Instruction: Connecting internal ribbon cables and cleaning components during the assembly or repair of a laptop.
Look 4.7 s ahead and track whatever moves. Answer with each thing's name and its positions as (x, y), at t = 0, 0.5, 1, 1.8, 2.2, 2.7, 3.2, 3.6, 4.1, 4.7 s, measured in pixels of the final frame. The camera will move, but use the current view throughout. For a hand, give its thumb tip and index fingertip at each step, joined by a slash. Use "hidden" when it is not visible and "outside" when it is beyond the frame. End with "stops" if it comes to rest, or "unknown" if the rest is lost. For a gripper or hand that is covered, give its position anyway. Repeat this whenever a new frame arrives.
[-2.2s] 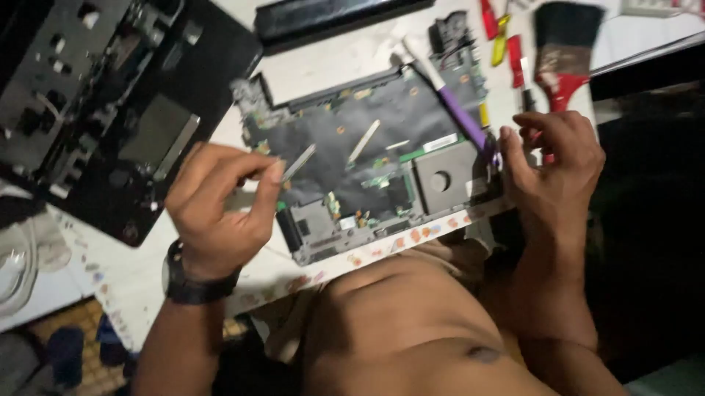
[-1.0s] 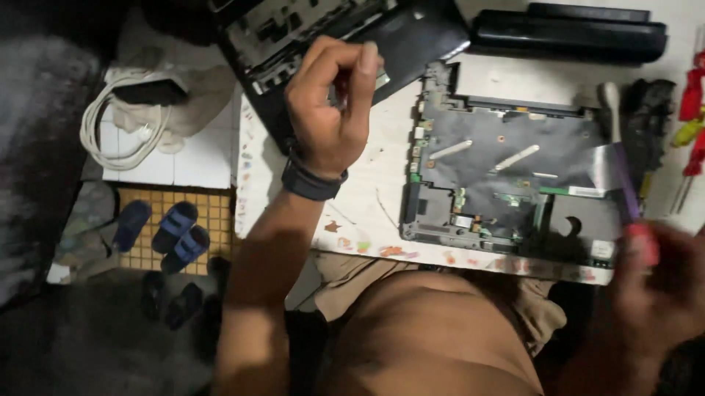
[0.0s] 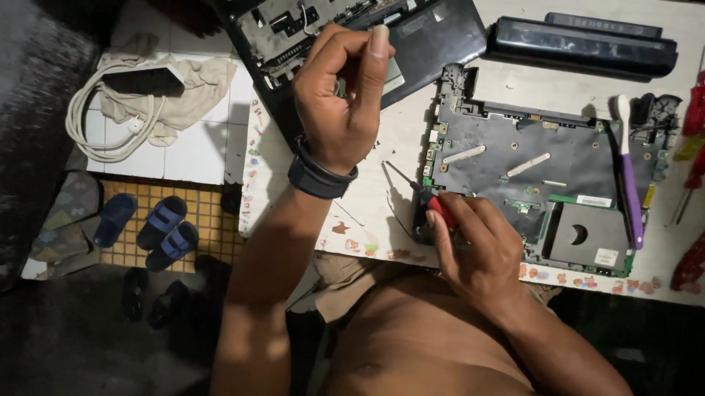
screwdriver with red and black handle: (430, 201) (432, 198) (513, 193) (533, 195) (539, 198) (532, 200) (527, 196) stops
left hand: (379, 40)/(391, 60) (391, 46)/(398, 62) (449, 115)/(460, 106) (466, 146)/(465, 140) (470, 134)/(468, 134) (462, 132)/(471, 128) (460, 131)/(467, 124) (460, 128)/(468, 124) (461, 127)/(467, 123) (472, 125)/(474, 131)
right hand: (435, 213)/(439, 197) (437, 210)/(443, 192) (527, 203)/(529, 191) (548, 208)/(551, 193) (561, 216)/(560, 196) (550, 226)/(562, 206) (542, 223)/(558, 201) (540, 220)/(556, 201) (535, 221)/(553, 201) (532, 219)/(546, 201)

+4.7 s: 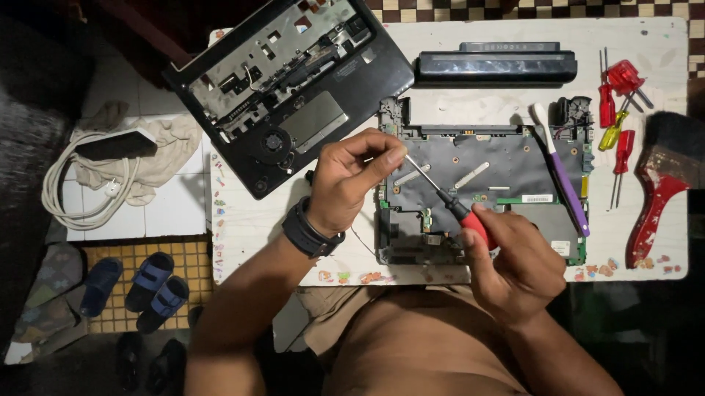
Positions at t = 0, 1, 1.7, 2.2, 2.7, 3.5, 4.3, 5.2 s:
screwdriver with red and black handle: (456, 208) (508, 217) (546, 229) (526, 245) (502, 250) (497, 247) (480, 242) (492, 235)
left hand: (399, 154)/(404, 158) (427, 188)/(429, 187) (438, 296)/(428, 252) (448, 280)/(435, 239) (443, 280)/(433, 240) (438, 276)/(432, 237) (435, 285)/(429, 240) (433, 274)/(432, 236)
right hand: (470, 227)/(478, 210) (541, 234)/(545, 213) (581, 241)/(583, 226) (558, 248)/(562, 236) (516, 252)/(524, 238) (513, 248)/(521, 237) (486, 242)/(488, 232) (507, 234)/(514, 224)

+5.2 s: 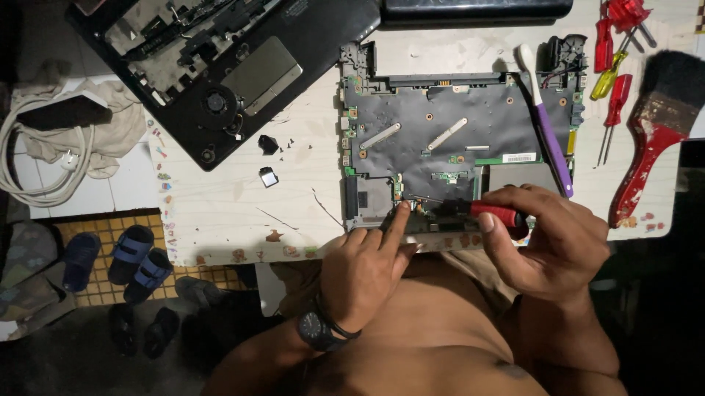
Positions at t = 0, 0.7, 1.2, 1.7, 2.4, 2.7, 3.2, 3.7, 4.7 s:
screwdriver with red and black handle: (468, 208) (475, 210) (476, 211) (476, 213) (456, 217) (462, 210) (512, 194) (503, 202) (473, 223)
left hand: (410, 245)/(407, 205) (410, 245)/(407, 205) (410, 246)/(406, 204) (405, 258)/(407, 205) (389, 264)/(390, 260) (399, 265)/(405, 208) (424, 247)/(403, 203) (411, 225)/(410, 207) (412, 247)/(409, 212)
right hand: (484, 206)/(492, 194) (492, 211)/(503, 198) (493, 212)/(505, 199) (491, 213)/(499, 201) (461, 212)/(462, 208) (477, 209)/(479, 198) (541, 205)/(550, 197) (523, 213)/(530, 206) (489, 227)/(494, 210)

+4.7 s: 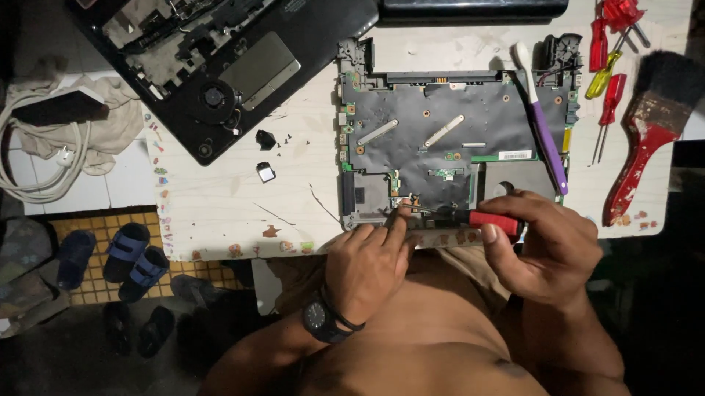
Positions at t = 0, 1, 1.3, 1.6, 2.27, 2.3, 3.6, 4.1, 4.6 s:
screwdriver with red and black handle: (469, 218) (446, 211) (445, 211) (439, 210) (414, 205) (412, 205) (399, 209) stops
left hand: (409, 244)/(406, 209) (393, 258)/(393, 249) (389, 259)/(387, 258) (394, 254)/(390, 263) (400, 259)/(387, 273) (402, 260)/(387, 272) (413, 237)/(407, 238) (425, 247)/(389, 258) (427, 246)/(400, 240)
right hand: (486, 221)/(490, 205) (451, 213)/(452, 201) (447, 214)/(449, 205) (441, 213)/(443, 202) (411, 215)/(416, 196) (409, 216)/(414, 195) (402, 231)/(407, 203) (393, 226)/(407, 211) (402, 211)/(390, 181)

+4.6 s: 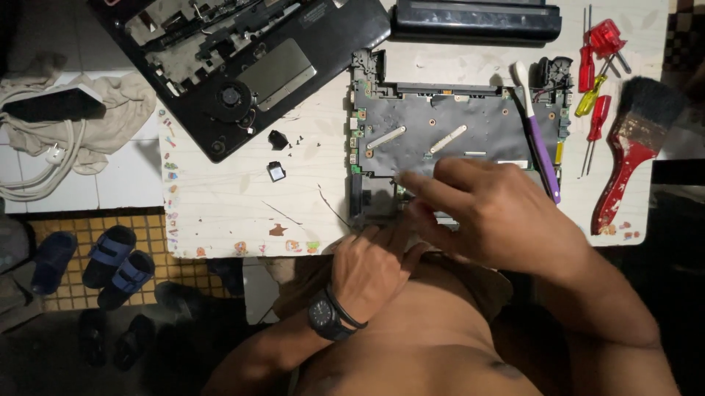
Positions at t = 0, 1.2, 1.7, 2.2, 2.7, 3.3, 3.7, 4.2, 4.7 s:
left hand: (431, 245)/(403, 240) (427, 250)/(392, 255) (428, 243)/(403, 233) (429, 248)/(387, 263) (413, 240)/(412, 213) (422, 246)/(404, 245) (429, 239)/(415, 208) (428, 242)/(418, 225) (430, 245)/(407, 240)
right hand: (414, 206)/(404, 176) (417, 217)/(434, 209) (398, 224)/(423, 213) (413, 209)/(422, 203) (419, 242)/(411, 212) (412, 256)/(413, 220) (434, 221)/(432, 208) (419, 216)/(430, 204) (413, 222)/(436, 211)

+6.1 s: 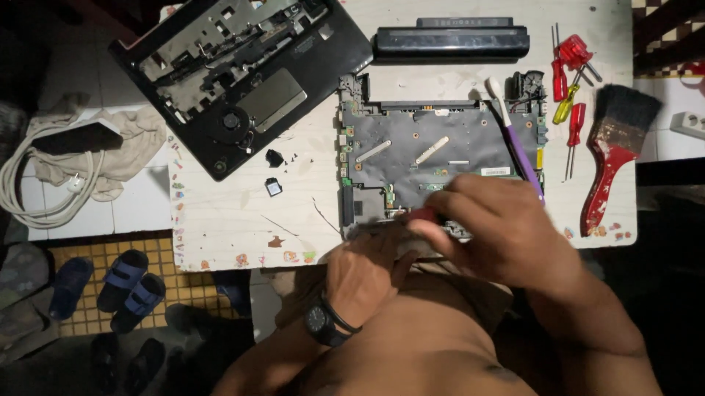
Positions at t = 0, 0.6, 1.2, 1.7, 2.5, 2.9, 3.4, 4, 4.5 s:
screwdriver with red and black handle: (420, 216) (426, 202) (619, 151) hidden hidden hidden hidden (480, 222) (479, 218)
left hand: (418, 248)/(408, 227) (403, 262)/(384, 268) (416, 257)/(400, 214) (407, 245)/(389, 210) (402, 232)/(394, 205) (396, 230)/(393, 207) (406, 256)/(389, 201) (395, 255)/(389, 201) (392, 248)/(391, 201)
right hand: (412, 226)/(428, 209) (423, 210)/(437, 194) (568, 160)/(552, 154) (409, 207)/(407, 199) (403, 210)/(402, 198) (402, 211)/(396, 200) (409, 212)/(399, 203) (406, 221)/(398, 199) (403, 223)/(406, 221)

